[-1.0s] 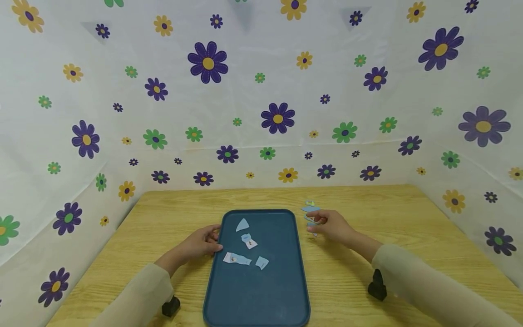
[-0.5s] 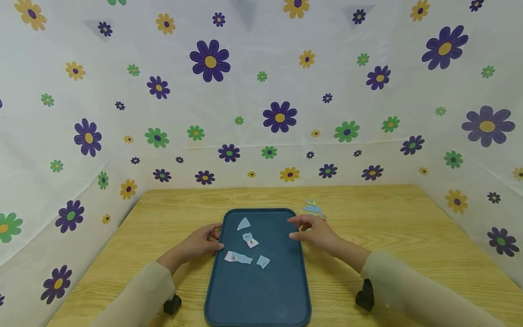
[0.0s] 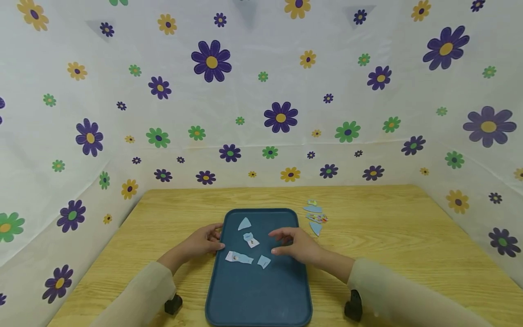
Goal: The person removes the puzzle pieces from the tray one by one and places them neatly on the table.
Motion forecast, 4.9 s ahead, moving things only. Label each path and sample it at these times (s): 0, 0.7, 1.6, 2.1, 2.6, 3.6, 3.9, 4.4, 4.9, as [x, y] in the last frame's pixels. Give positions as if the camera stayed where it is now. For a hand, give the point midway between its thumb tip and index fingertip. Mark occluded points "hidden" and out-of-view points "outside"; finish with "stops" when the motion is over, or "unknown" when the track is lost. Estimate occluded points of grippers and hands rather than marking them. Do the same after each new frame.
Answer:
small light blue square puzzle piece: [264, 262] [264, 262] [264, 262] [266, 264] [267, 260] [286, 246] [294, 244] [310, 241] [322, 239]
right hand: [272, 241] [264, 255] [262, 260] [264, 262] [265, 257] [283, 244] [291, 242] [306, 239] [318, 237]

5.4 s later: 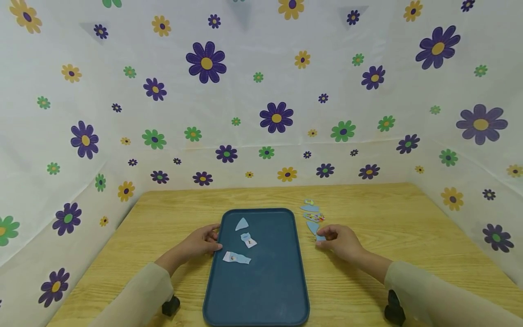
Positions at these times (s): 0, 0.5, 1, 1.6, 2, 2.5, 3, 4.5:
right hand: [317, 237] [315, 238] [314, 239] [314, 239] [314, 239] [313, 235] [299, 227] [251, 238]

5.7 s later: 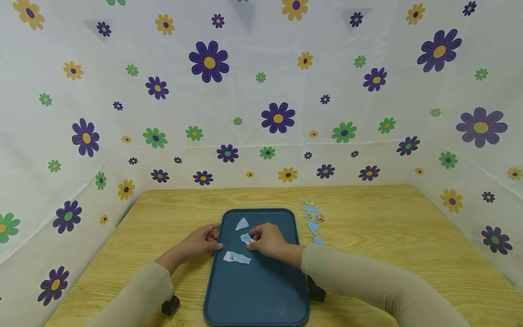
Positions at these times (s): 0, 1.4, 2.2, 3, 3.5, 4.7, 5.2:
blue and white puzzle piece with a dark mark: [248, 240] [262, 233] [287, 240] [315, 249] [322, 253] stops
right hand: [250, 238] [265, 232] [290, 239] [316, 246] [324, 250] stops

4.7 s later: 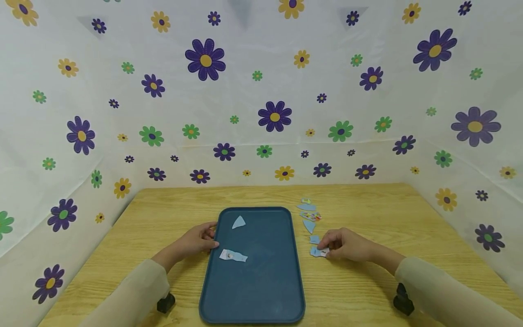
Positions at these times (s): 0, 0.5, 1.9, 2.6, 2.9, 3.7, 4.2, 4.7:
right hand: [321, 249] [321, 250] [289, 227] [251, 217] [242, 215] [240, 218] stops

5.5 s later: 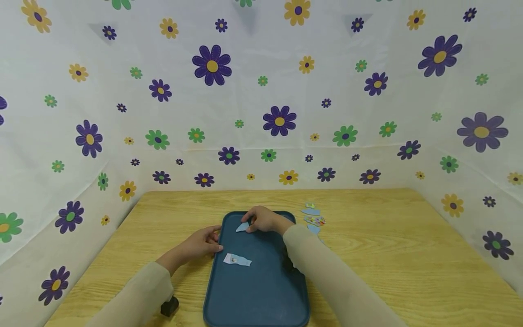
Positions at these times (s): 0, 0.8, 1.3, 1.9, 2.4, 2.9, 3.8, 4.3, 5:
light blue triangular puzzle piece: [243, 227] [248, 222] [253, 219] [265, 218] [279, 231] [300, 241] [325, 259] [328, 266] [328, 270]
right hand: [246, 225] [251, 220] [254, 219] [265, 219] [279, 231] [299, 240] [323, 257] [325, 264] [326, 267]

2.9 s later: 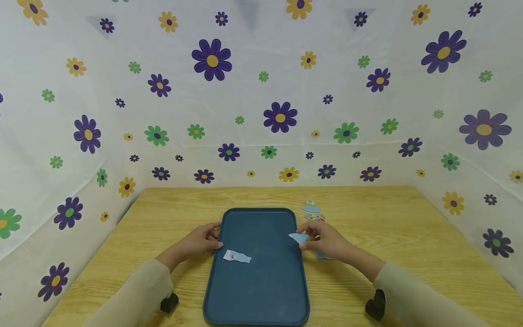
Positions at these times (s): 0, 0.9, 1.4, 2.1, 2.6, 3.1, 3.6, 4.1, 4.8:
light blue triangular puzzle piece: [300, 238] [325, 256] [328, 264] [328, 267] [329, 267] [329, 267] [327, 268] [327, 268] hidden
right hand: [299, 237] [323, 255] [325, 262] [326, 265] [326, 265] [326, 265] [323, 257] [303, 247] [268, 245]

